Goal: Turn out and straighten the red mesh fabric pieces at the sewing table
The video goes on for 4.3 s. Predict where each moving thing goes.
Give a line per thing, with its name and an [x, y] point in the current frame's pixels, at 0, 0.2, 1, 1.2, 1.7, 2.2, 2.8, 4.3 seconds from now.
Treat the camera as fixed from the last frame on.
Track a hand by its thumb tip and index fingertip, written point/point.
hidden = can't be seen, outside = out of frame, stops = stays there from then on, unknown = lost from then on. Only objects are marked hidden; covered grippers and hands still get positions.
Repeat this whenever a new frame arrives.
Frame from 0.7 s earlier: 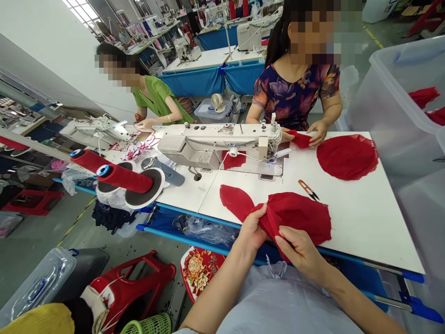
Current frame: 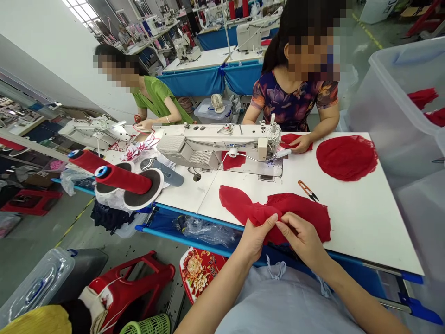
red mesh fabric piece: [268, 221] [268, 224] [264, 223] [263, 224] [259, 230] [265, 237] [259, 236] [271, 228]
left hand: [277, 214]/[274, 213] [265, 206]/[266, 208] [257, 200]/[258, 207] [259, 202]/[259, 207] [258, 203]/[256, 209] [257, 207]/[261, 216] [262, 207]/[258, 210] [266, 213]/[268, 213]
right hand: [280, 222]/[285, 234] [278, 226]/[286, 238] [274, 237]/[286, 249] [271, 237]/[283, 247] [266, 253]/[280, 264] [274, 242]/[289, 253] [266, 258]/[281, 269] [282, 220]/[282, 212]

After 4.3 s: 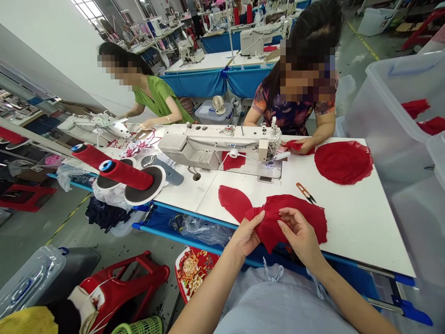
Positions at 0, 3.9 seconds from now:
red mesh fabric piece: [270, 227] [259, 228]
left hand: [265, 212]/[266, 213] [244, 212]/[248, 209]
right hand: [280, 219]/[280, 212] [268, 215]/[266, 208]

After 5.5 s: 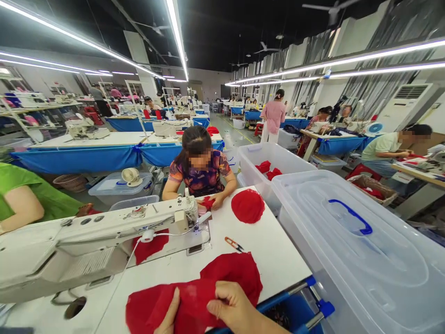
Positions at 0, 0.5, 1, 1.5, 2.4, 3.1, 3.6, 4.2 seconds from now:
red mesh fabric piece: [195, 304] [200, 303] [208, 294] [204, 317] [201, 328] [194, 329] outside outside
left hand: [185, 286]/[183, 278] [184, 288]/[188, 287] [207, 319]/[197, 299] [194, 301]/[202, 295] [194, 307]/[203, 298] [172, 321]/[178, 312] [137, 331]/[146, 319] outside/[171, 320]
right hand: [205, 307]/[213, 314] [213, 294]/[211, 286] [207, 288]/[207, 290] [203, 289]/[199, 284] [198, 299]/[196, 304] [205, 291]/[206, 289] [206, 293]/[188, 325] [196, 298]/[188, 312]

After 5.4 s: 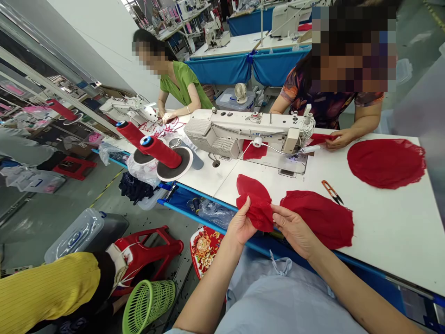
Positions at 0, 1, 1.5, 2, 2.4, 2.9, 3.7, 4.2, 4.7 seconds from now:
red mesh fabric piece: [259, 213] [261, 214] [266, 215] [274, 222] [310, 234] [311, 219] [316, 227] stops
red mesh fabric piece: [320, 139] [320, 139] [320, 139] [320, 139] [320, 139] [320, 139] [329, 174] [355, 161] [319, 208]
left hand: [251, 197]/[258, 196] [250, 195]/[255, 195] [251, 195]/[257, 197] [254, 205]/[256, 206] [287, 216]/[287, 214] [287, 212]/[284, 197] [305, 178]/[301, 177] [338, 162]/[338, 161] [317, 186]/[314, 190]
right hand: [274, 215]/[267, 206] [270, 213]/[281, 228] [283, 212]/[288, 227] [292, 218]/[292, 223] [341, 240]/[334, 231] [355, 222]/[352, 214] [351, 185]/[354, 177] [371, 191]/[375, 185] [329, 193]/[320, 193]

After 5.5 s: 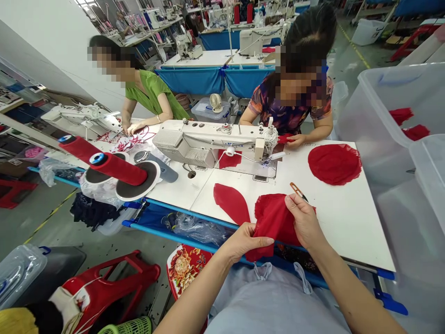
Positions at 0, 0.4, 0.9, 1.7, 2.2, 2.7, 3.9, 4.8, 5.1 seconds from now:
red mesh fabric piece: [273, 225] [276, 230] [270, 235] [265, 222] [262, 225] [264, 219] [253, 216] [265, 213] [262, 223]
left hand: [275, 241]/[270, 244] [284, 253]/[272, 258] [281, 242]/[279, 245] [253, 195]/[253, 202] [245, 192]/[245, 192] [252, 199]/[262, 206] [247, 192]/[245, 198] [265, 226]/[249, 206] [258, 214]/[265, 213]
right hand: [285, 198]/[286, 206] [284, 195]/[288, 205] [271, 199]/[274, 205] [271, 222]/[263, 213] [260, 236]/[256, 225] [264, 214]/[260, 211] [261, 222]/[264, 239] [268, 212]/[268, 222] [269, 207]/[267, 200]

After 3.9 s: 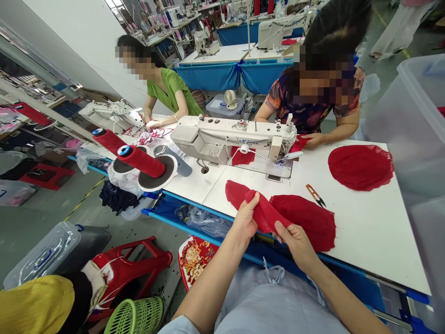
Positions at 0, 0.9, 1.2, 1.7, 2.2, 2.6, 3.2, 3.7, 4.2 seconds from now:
red mesh fabric piece: [267, 215] [281, 213] [277, 222] [270, 224] [270, 231] [269, 226] [270, 243] [270, 225] [260, 245]
left hand: [260, 190]/[259, 196] [279, 226]/[263, 205] [272, 213]/[279, 213] [262, 210]/[265, 222] [261, 209]/[262, 222] [260, 209]/[260, 222] [277, 250]/[273, 252] [244, 205]/[254, 206] [269, 240]/[273, 241]
right hand: [276, 221]/[277, 240] [284, 212]/[283, 222] [285, 207]/[283, 199] [279, 213]/[276, 219] [276, 214]/[271, 220] [276, 215]/[270, 218] [276, 214]/[274, 216] [294, 220]/[280, 219] [285, 233]/[281, 225]

